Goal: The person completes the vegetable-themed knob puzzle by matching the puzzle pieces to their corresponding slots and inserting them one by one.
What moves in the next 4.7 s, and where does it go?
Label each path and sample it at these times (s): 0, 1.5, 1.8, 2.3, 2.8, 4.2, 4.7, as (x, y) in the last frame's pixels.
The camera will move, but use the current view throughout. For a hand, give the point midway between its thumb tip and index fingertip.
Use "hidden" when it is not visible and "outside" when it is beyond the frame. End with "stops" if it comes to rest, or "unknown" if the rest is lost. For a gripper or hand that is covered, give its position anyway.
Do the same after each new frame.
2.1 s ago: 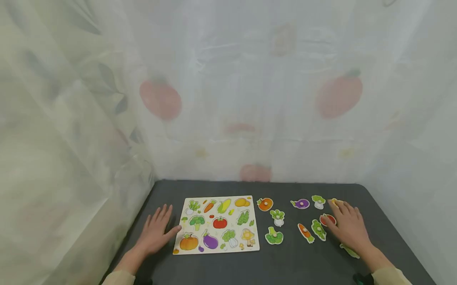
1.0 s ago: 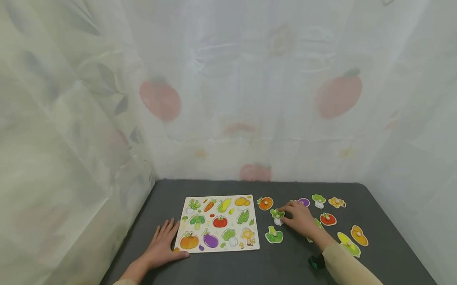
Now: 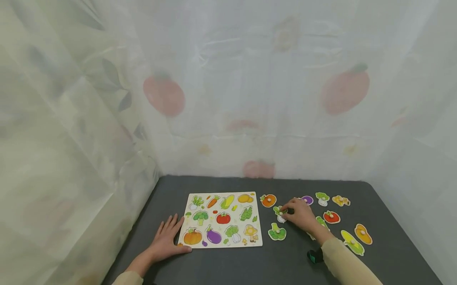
white radish puzzle piece with green leaves: (280, 214) (278, 209) (260, 200) (226, 200) (210, 202) (195, 202) (195, 202)
right hand: (277, 215) (275, 211) (256, 203) (221, 203) (205, 203) (190, 203) (190, 203)

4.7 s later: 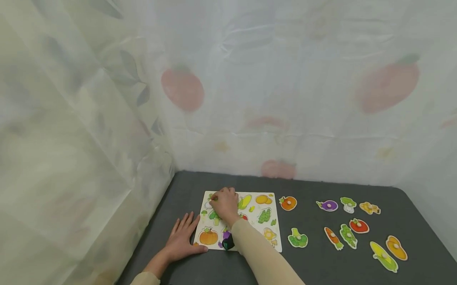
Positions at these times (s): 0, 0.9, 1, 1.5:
right hand: (205, 202) (206, 201) (207, 200) (223, 191)

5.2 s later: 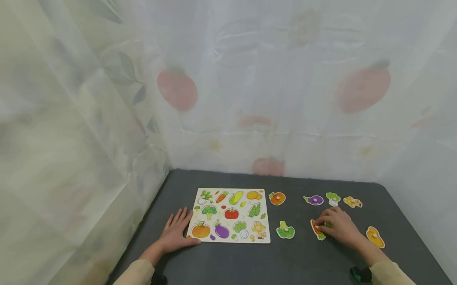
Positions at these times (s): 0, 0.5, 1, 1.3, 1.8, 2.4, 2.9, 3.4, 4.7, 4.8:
orange carrot puzzle piece: (318, 229) (311, 226) (310, 224) (310, 224) (310, 225) (310, 224) (308, 221) (280, 205) (231, 197) (230, 196)
right hand: (312, 229) (309, 227) (308, 227) (307, 229) (307, 228) (306, 228) (303, 224) (277, 209) (225, 197) (225, 197)

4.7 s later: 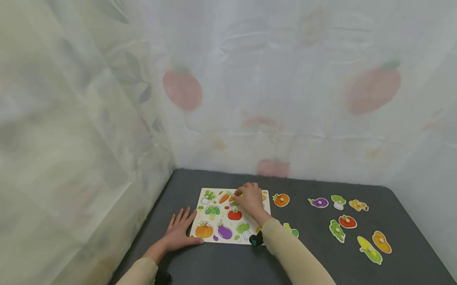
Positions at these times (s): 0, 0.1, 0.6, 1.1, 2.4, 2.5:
orange carrot puzzle piece: (234, 197) (233, 197) (225, 198) stops

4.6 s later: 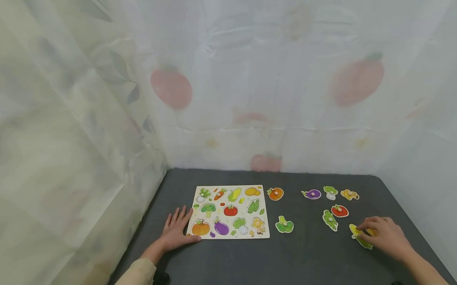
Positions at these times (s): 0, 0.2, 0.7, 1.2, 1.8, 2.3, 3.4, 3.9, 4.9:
yellow and green corn puzzle piece: (361, 237) (361, 237) (360, 236) (361, 236) (355, 236) (355, 236) (347, 223) (300, 202) (249, 185)
right hand: (353, 235) (356, 238) (356, 238) (357, 239) (353, 238) (352, 238) (344, 226) (296, 205) (245, 185)

